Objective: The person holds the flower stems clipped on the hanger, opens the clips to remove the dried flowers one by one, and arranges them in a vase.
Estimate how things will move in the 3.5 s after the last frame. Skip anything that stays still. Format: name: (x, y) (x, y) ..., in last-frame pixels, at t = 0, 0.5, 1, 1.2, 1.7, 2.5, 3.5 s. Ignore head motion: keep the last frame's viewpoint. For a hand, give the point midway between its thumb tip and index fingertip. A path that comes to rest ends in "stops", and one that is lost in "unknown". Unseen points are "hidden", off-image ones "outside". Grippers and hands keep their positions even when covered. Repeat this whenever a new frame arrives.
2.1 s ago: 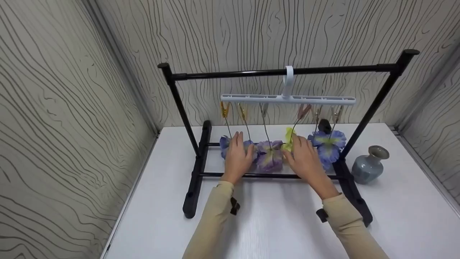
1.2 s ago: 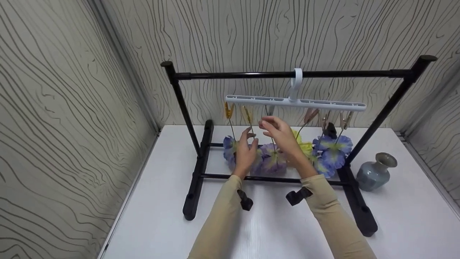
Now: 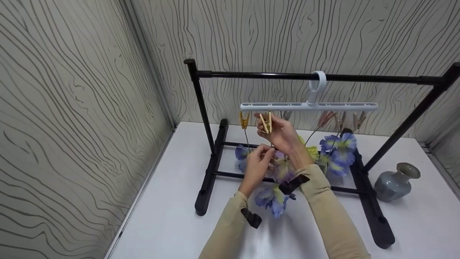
blue iris flower: (274, 199) (270, 205) (273, 209) (275, 210) (270, 208) (244, 167) (265, 149)
left hand: (280, 157) (278, 160) (278, 159) (278, 159) (279, 159) (290, 173) (255, 140)
right hand: (269, 120) (270, 120) (273, 119) (271, 120) (277, 131) (301, 174) (312, 193)

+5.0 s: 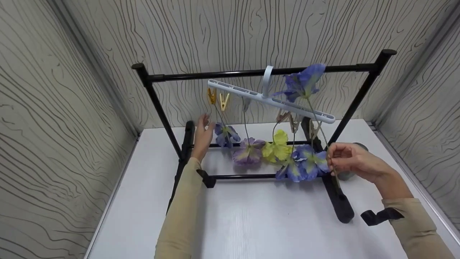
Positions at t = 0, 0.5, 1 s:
blue iris flower: (303, 84) (319, 68) (394, 54)
right hand: (336, 167) (347, 152) (365, 140)

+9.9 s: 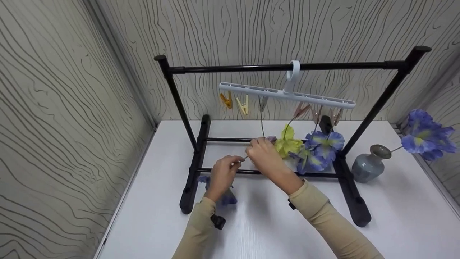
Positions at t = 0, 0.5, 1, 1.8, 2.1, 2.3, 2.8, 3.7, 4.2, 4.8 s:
blue iris flower: (221, 192) (241, 174) (255, 165) (286, 164) (302, 161) (308, 163) (327, 146) (414, 136) outside outside
left hand: (248, 168) (249, 158) (248, 143) (256, 131) (257, 128) (258, 127) (261, 128) (263, 130) (264, 129) (268, 126)
right hand: (259, 159) (285, 164) (308, 169) (351, 164) (367, 164) (372, 164) (381, 161) (387, 158) (393, 158) (379, 169)

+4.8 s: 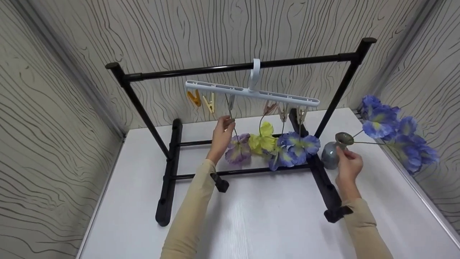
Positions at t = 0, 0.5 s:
left hand: (239, 126) (244, 134)
right hand: (345, 155) (281, 158)

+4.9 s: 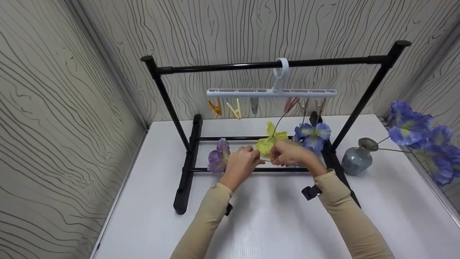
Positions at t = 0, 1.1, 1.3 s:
purple iris flower: (219, 157) (255, 146) (260, 150)
left hand: (266, 167) (249, 125) (242, 114)
right hand: (280, 169) (317, 162) (322, 162)

